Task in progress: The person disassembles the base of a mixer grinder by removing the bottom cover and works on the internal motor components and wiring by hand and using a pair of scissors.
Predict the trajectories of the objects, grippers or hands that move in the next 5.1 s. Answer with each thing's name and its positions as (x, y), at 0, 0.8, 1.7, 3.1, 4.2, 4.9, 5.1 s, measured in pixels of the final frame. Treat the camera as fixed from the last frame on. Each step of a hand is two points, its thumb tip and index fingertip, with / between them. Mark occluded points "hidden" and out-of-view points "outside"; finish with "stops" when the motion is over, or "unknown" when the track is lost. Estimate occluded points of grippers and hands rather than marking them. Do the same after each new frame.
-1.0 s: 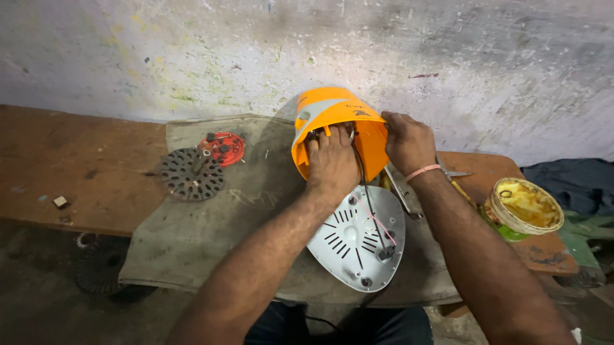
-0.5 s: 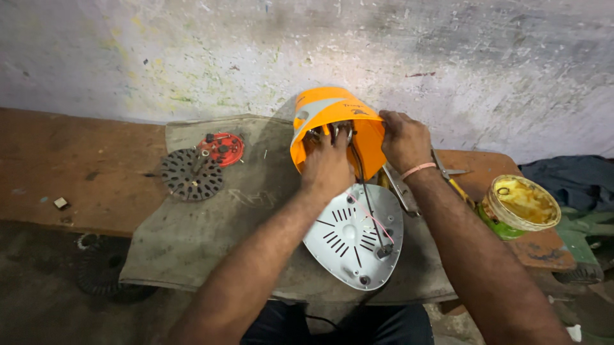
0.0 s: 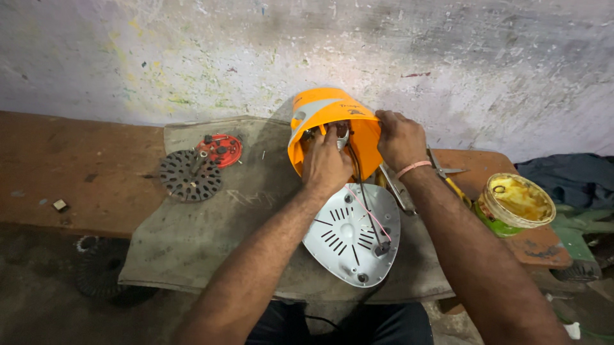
left hand: (344, 156)/(331, 124) (341, 164)/(336, 125) (345, 154)/(326, 118) (342, 160)/(329, 118) (331, 149)/(328, 128) (333, 149)/(334, 134) (334, 145)/(331, 141)
right hand: (385, 125)/(378, 115) (384, 125)/(379, 115) (385, 125)/(378, 115) (341, 131)/(343, 128) (345, 133)/(344, 122) (349, 127)/(347, 120) (352, 128)/(348, 121)

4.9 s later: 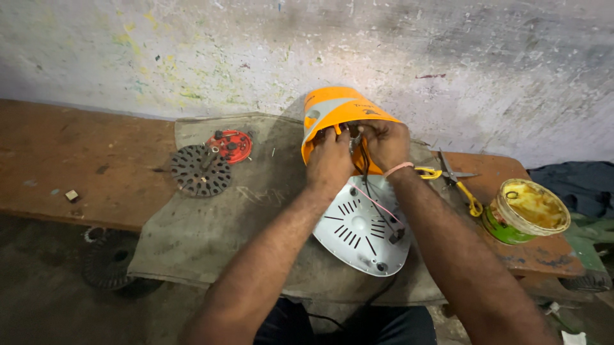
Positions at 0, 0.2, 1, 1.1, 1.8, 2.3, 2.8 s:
left hand: (345, 148)/(346, 133) (346, 144)/(343, 140) (342, 140)/(342, 124) (342, 138)/(343, 124) (342, 150)/(343, 143) (331, 176)/(333, 154) (333, 189)/(336, 163)
right hand: (362, 127)/(361, 120) (365, 127)/(361, 120) (364, 137)/(356, 129) (365, 136)/(355, 127) (366, 142)/(360, 119) (371, 147)/(363, 119) (367, 148)/(361, 122)

